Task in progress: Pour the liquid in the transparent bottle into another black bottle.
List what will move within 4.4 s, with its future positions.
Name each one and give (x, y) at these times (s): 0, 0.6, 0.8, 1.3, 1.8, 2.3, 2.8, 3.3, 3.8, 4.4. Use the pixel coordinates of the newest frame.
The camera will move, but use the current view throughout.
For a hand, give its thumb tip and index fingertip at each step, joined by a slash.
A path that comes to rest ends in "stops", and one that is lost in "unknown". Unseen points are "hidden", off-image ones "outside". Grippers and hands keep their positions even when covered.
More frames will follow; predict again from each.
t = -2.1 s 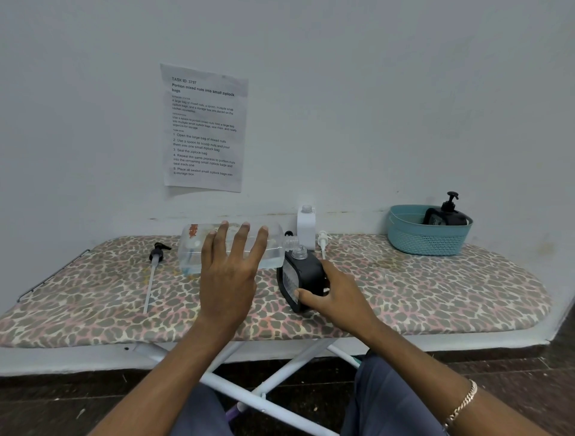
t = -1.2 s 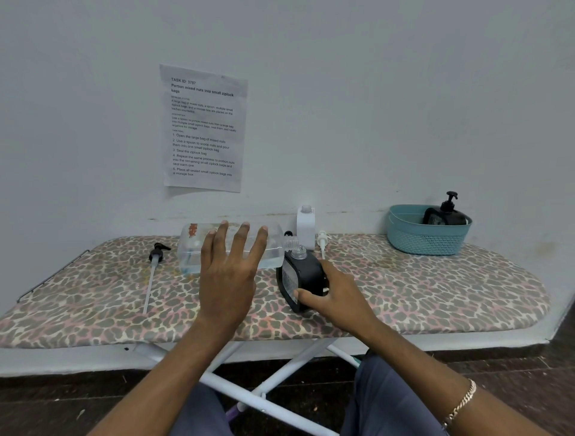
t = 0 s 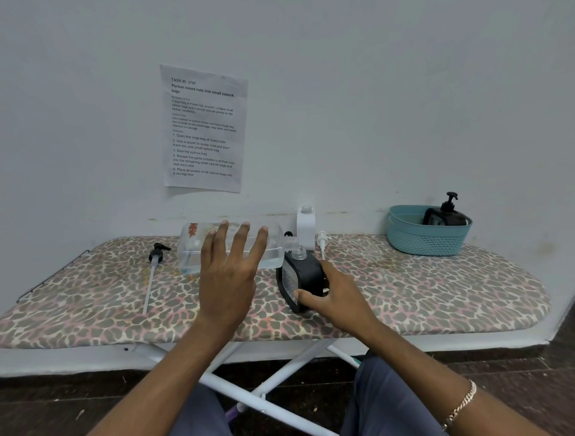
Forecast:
large transparent bottle: (234, 246) (235, 246) (235, 246) (235, 246) (235, 250) (221, 238) (207, 251) stops
black square dispenser bottle: (301, 280) (301, 280) (301, 280) (301, 281) (302, 281) (300, 278) (300, 278) (290, 274) (283, 273) (277, 270)
left hand: (226, 265)/(251, 227) (227, 264)/(252, 227) (226, 264)/(251, 227) (228, 265)/(252, 227) (231, 266)/(250, 228) (234, 248)/(211, 221) (223, 248)/(198, 239) (230, 248)/(182, 228) (281, 255)/(250, 236) (296, 286)/(271, 267)
right hand: (298, 289)/(307, 262) (299, 290)/(307, 263) (299, 290)/(307, 263) (298, 289)/(307, 263) (298, 289)/(307, 263) (298, 289)/(306, 263) (297, 290)/(306, 263) (282, 290)/(294, 262) (268, 289)/(286, 267) (296, 294)/(286, 269)

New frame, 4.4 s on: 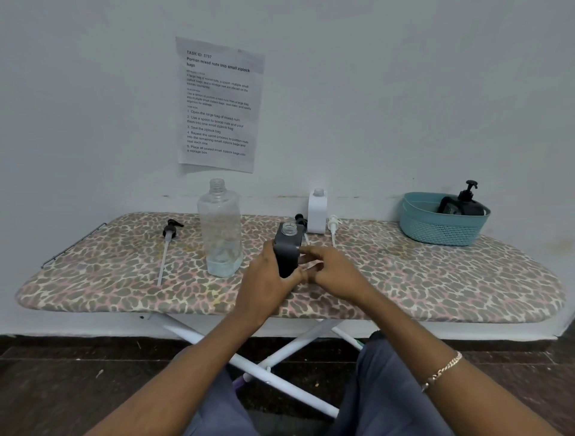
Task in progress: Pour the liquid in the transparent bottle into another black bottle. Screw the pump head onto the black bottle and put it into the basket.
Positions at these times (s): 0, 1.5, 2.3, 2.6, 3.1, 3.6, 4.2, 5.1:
black pump head: (301, 221) (298, 221) (283, 164) (287, 152) (281, 204) (288, 215) stops
left hand: (306, 267)/(282, 247) (291, 264)/(267, 250) (287, 266)/(270, 250) (288, 267)/(272, 247) stops
right hand: (305, 275)/(296, 251) (295, 213)/(290, 212) (290, 167)/(289, 170) (296, 158)/(292, 156) (287, 213)/(285, 208) (281, 231)/(294, 225) (274, 235)/(288, 224) (291, 231)/(283, 221)

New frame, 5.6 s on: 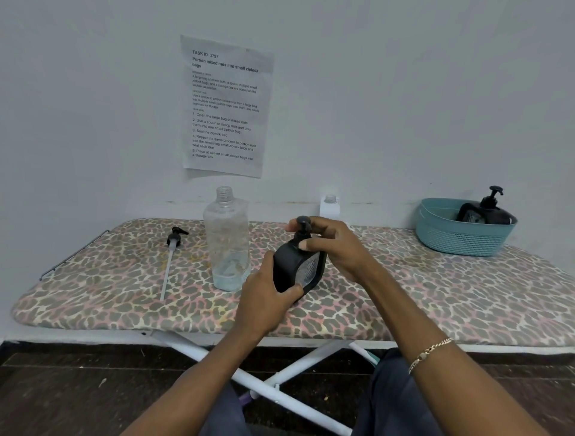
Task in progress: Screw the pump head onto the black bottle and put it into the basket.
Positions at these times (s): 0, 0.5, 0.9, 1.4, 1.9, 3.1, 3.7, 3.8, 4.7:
black square dispenser bottle: (299, 267) (298, 267) (298, 268) (297, 267) (297, 268) (301, 268) (355, 240) (373, 228) (465, 194)
black pump head: (303, 231) (302, 230) (302, 230) (303, 230) (301, 230) (305, 233) (368, 206) (385, 193) (478, 164)
left hand: (301, 282)/(285, 261) (301, 282)/(286, 256) (303, 283)/(287, 261) (302, 284)/(287, 265) (303, 282)/(285, 263) (303, 285)/(291, 263) (345, 253)/(338, 224) (357, 240)/(351, 210) (451, 195)/(445, 187)
right hand: (301, 246)/(293, 228) (295, 244)/(296, 234) (300, 246)/(297, 231) (293, 241)/(300, 227) (298, 247)/(303, 227) (295, 256)/(300, 230) (373, 232)/(365, 213) (388, 221)/(384, 203) (466, 186)/(492, 183)

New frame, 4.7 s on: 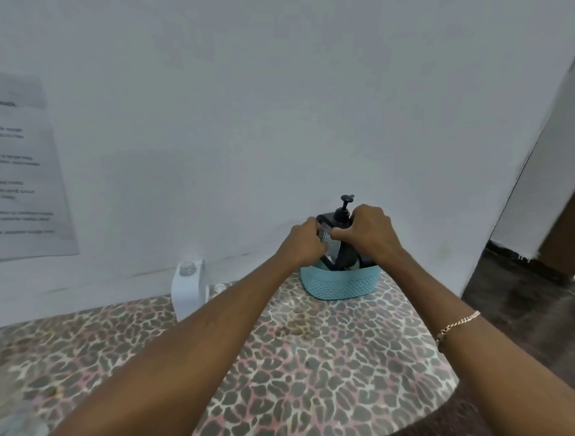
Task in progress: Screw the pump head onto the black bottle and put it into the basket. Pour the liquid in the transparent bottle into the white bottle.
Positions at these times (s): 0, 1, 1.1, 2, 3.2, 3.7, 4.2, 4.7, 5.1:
large transparent bottle: outside outside outside outside outside outside (42, 388) (79, 383) (73, 369)
black square dispenser bottle: (336, 242) (336, 250) (335, 249) (337, 254) stops
black pump head: (343, 209) (344, 236) stops
white dispenser bottle: (190, 289) (190, 289) (190, 289) (190, 289) (186, 290) (176, 310) (168, 380) (164, 399) (166, 395)
left hand: (324, 242)/(318, 231) (334, 261)/(327, 253) (334, 261)/(327, 249) (267, 287)/(251, 262) outside outside (32, 423)/outside (75, 419)/(49, 383) (72, 422)/(52, 380)
right hand: (335, 234)/(357, 233) (336, 257)/(350, 256) (335, 257)/(351, 259) (281, 286)/(294, 264) (160, 304)/(210, 276) (160, 326)/(191, 302) (157, 405)/(183, 360) outside/(180, 380) (155, 432)/(181, 377)

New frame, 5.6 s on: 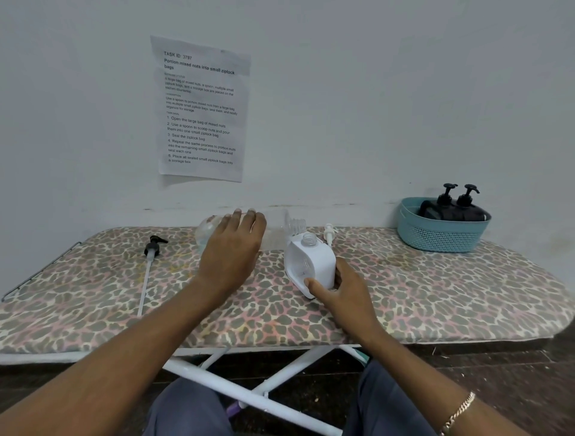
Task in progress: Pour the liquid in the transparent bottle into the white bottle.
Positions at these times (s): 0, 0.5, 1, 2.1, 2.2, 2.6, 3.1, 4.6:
large transparent bottle: (248, 232) (247, 228) (247, 225) (249, 222) stops
left hand: (242, 259)/(249, 223) (236, 246)/(249, 218) (234, 239)/(253, 213) (236, 234)/(254, 209) (237, 234)/(253, 209) (236, 229)/(254, 209) stops

